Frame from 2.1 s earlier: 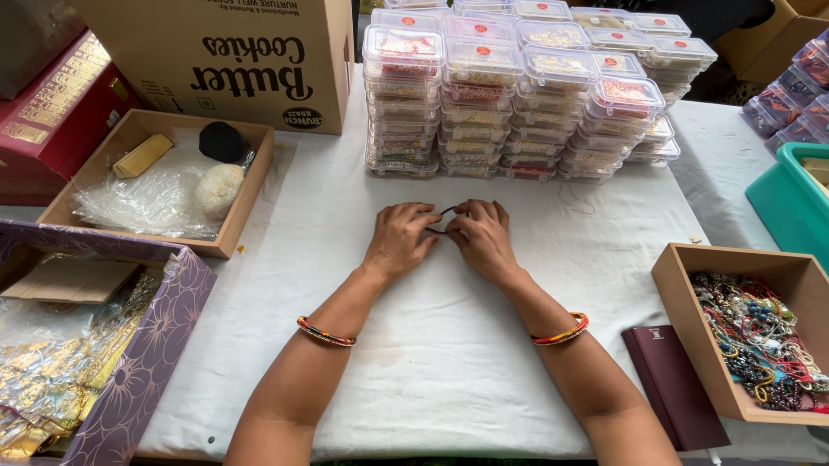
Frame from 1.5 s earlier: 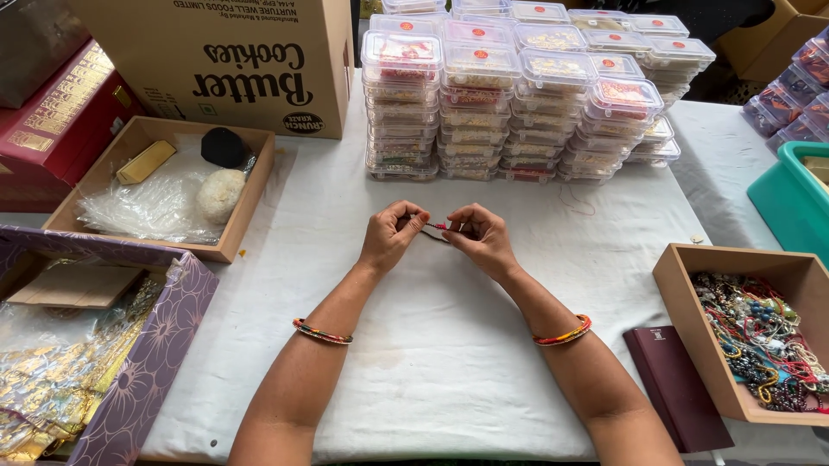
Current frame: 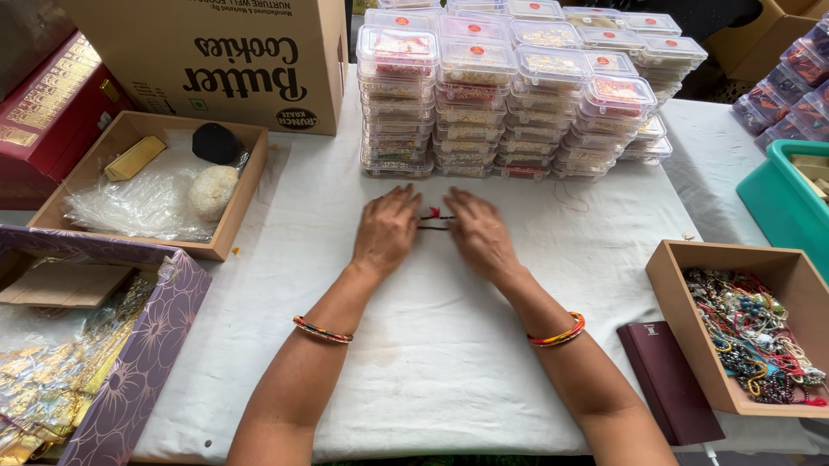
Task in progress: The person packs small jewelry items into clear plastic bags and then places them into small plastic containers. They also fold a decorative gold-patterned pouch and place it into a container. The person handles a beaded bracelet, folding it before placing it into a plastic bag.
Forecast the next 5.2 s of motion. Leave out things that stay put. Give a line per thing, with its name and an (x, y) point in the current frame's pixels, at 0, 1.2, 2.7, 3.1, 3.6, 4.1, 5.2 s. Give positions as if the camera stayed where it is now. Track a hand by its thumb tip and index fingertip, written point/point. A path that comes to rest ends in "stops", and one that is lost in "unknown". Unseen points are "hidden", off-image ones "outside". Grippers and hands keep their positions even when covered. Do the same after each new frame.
dark beaded bracelet with red tassel: (435, 220) (442, 216) (432, 204) (433, 206) (432, 208) (434, 209) (448, 194)
left hand: (417, 220)/(415, 198) (416, 214)/(407, 185) (423, 190)/(426, 196) (431, 191)/(436, 195) (431, 188)/(433, 200) stops
right hand: (453, 222)/(452, 203) (466, 215)/(485, 186) (441, 193)/(441, 188) (438, 198)/(436, 189) (446, 191)/(446, 181) (452, 186)/(446, 188) (486, 174)/(484, 171)

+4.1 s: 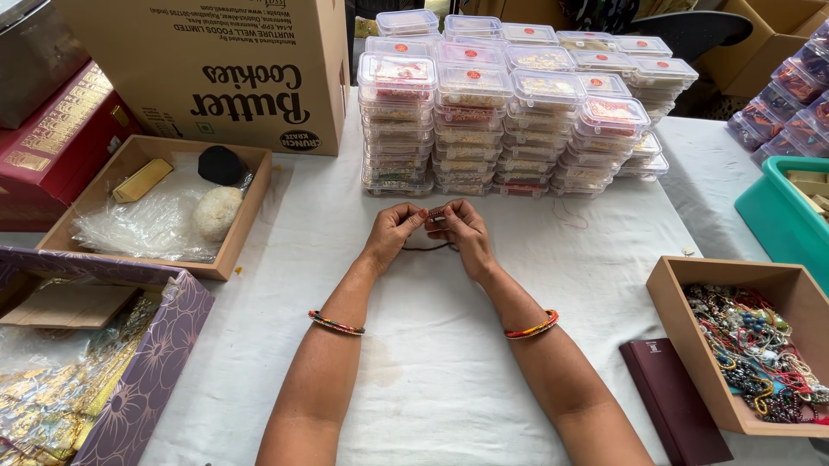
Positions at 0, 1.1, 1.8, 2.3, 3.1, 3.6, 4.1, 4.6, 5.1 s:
dark beaded bracelet with red tassel: (431, 230) (445, 216) (440, 219) (425, 230) (442, 226) (437, 231) (425, 238) (433, 231) (426, 235)
right hand: (448, 208)/(442, 210) (481, 196)/(479, 193) (466, 198)/(467, 192) (419, 229)/(423, 203) (470, 203)/(475, 194) (447, 212)/(447, 205) (424, 226)/(422, 213) (453, 210)/(452, 199) (426, 223)/(424, 214)

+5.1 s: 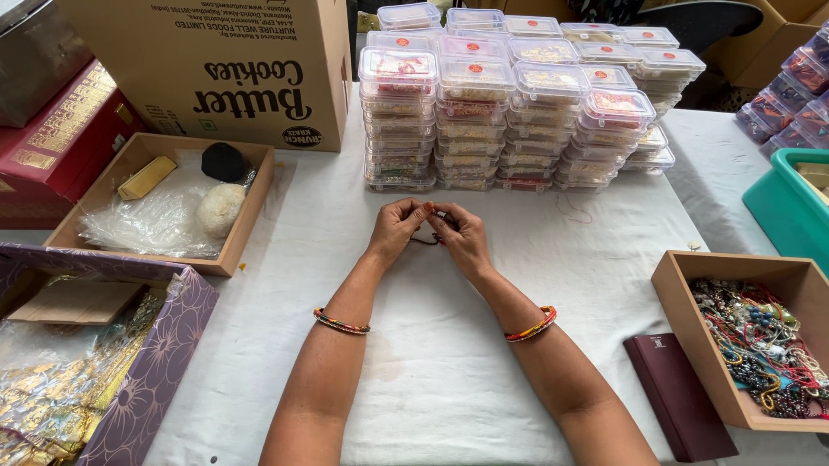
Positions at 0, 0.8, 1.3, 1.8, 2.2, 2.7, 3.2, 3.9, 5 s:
dark beaded bracelet with red tassel: (429, 230) (426, 231) (417, 214) (428, 228) (428, 226) (417, 216) (426, 227) (424, 208) (430, 213)
left hand: (430, 204)/(428, 221) (423, 204)/(426, 215) (410, 195)/(420, 192) (427, 212)/(426, 217) (424, 206)/(431, 219) (414, 207)/(419, 194) (423, 216)/(426, 220) (422, 216)/(427, 198) (422, 211)/(427, 213)
right hand: (429, 218)/(427, 209) (435, 213)/(428, 208) (423, 226)/(424, 214) (430, 221)/(434, 216) (438, 214)/(443, 211) (423, 237)/(425, 233) (435, 220)/(438, 217) (429, 231)/(431, 226) (434, 220)/(445, 211)

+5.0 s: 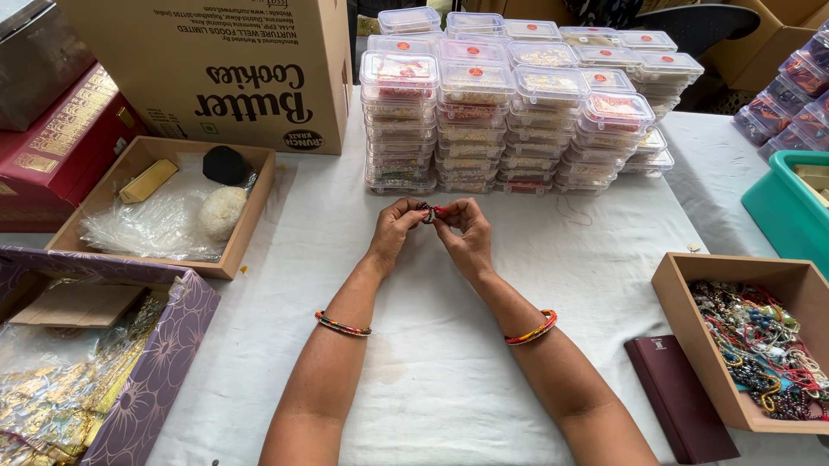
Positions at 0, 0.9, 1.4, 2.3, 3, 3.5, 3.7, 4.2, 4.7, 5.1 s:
right hand: (435, 220)/(445, 211) (433, 225)/(442, 218) (451, 212)/(453, 213) (432, 227)/(435, 223) (449, 211)/(457, 198) (441, 220)/(450, 206) (427, 229)/(438, 220) (436, 229)/(445, 211) (433, 224)/(439, 214) (434, 226)/(436, 216)

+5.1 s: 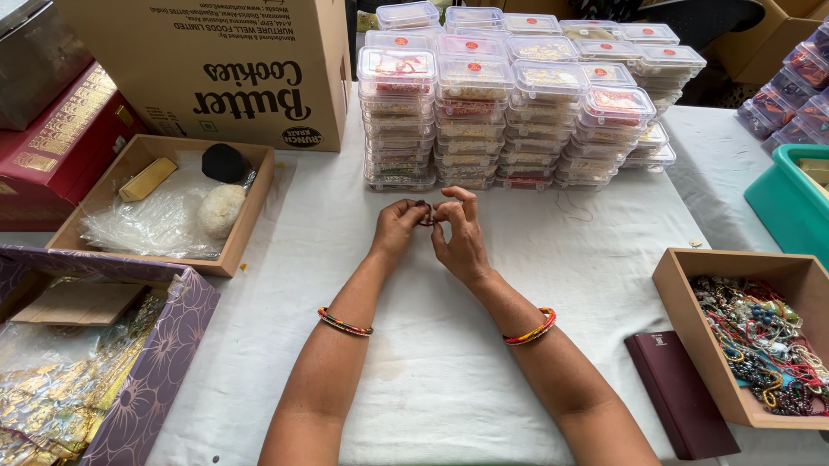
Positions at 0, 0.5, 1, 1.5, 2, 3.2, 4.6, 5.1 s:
left hand: (423, 206)/(430, 210) (426, 202)/(432, 205) (424, 201)/(428, 202) (421, 200)/(427, 203) (428, 213)/(431, 215) (431, 214)/(432, 216) (425, 211)/(410, 202) (195, 159)/(169, 147)
right hand: (437, 223)/(439, 213) (430, 225)/(442, 205) (435, 224)/(441, 212) (433, 229)/(432, 226) (437, 217)/(437, 212) (433, 217)/(434, 207) (441, 219)/(429, 211) (427, 220)/(422, 213)

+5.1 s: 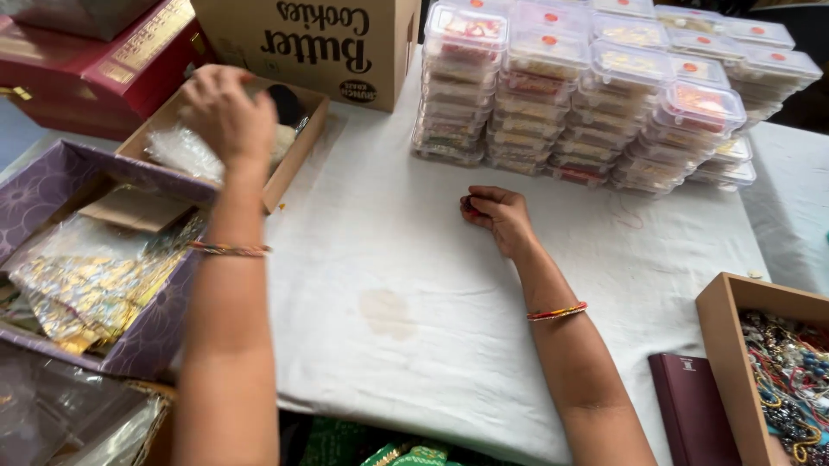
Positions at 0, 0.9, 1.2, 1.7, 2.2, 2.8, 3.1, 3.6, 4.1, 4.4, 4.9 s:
dark beaded bracelet with red tassel: (470, 207) (467, 204) (468, 204) (466, 206) (471, 201) (490, 191) (491, 194) (501, 185) (465, 193) (453, 198) hidden
small clear plastic bag: hidden hidden hidden (218, 131) (353, 113) (395, 191) (395, 187) (398, 177) (407, 180) (409, 181) (454, 176)
left hand: (261, 100)/(240, 84) (225, 160)/(211, 156) (209, 147)/(197, 137) (220, 150)/(212, 150) (329, 125)/(322, 119) (455, 221)/(425, 190) (448, 213)/(435, 207) (439, 190)/(441, 193) (443, 207)/(461, 187) (442, 197)/(456, 189) (463, 182)/(437, 139)
right hand: (473, 197)/(469, 189) (468, 196)/(467, 187) (468, 197)/(467, 187) (468, 197)/(466, 188) (472, 194)/(470, 184) (493, 184)/(493, 173) (491, 187)/(492, 174) (495, 186)/(496, 170) (464, 199)/(472, 192) (455, 211)/(457, 204) (480, 187)/(483, 186)

